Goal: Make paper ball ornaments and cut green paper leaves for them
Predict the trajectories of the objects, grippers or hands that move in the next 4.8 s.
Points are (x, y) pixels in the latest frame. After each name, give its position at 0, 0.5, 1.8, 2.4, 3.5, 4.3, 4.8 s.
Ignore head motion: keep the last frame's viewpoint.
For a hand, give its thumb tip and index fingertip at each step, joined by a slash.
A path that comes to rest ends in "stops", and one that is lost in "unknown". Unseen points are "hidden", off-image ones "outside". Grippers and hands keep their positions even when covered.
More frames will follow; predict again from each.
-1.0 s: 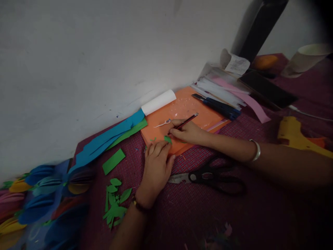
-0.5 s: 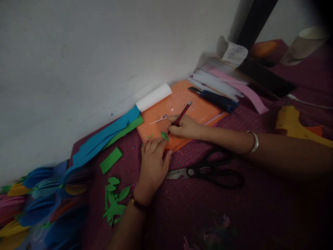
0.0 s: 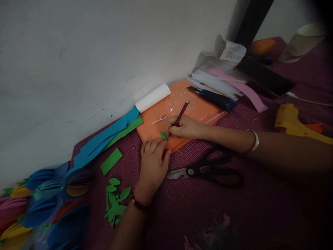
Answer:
dark red pencil: (179, 118) (179, 119) (181, 119) (180, 119) (184, 111) (182, 115) (174, 126)
green paper leaf: (164, 136) (164, 136) (164, 135) (164, 136) (164, 137) (160, 144) (159, 146)
left hand: (168, 150)/(168, 142) (169, 150)/(170, 142) (169, 151)/(170, 142) (169, 151)/(171, 141) (157, 139)/(161, 137) (161, 151)/(164, 149) (171, 161)/(167, 151)
right hand: (171, 130)/(171, 133) (169, 128)/(172, 131) (169, 128)/(173, 130) (168, 129)/(171, 131) (170, 116)/(171, 119) (169, 123)/(171, 123) (164, 135)/(165, 138)

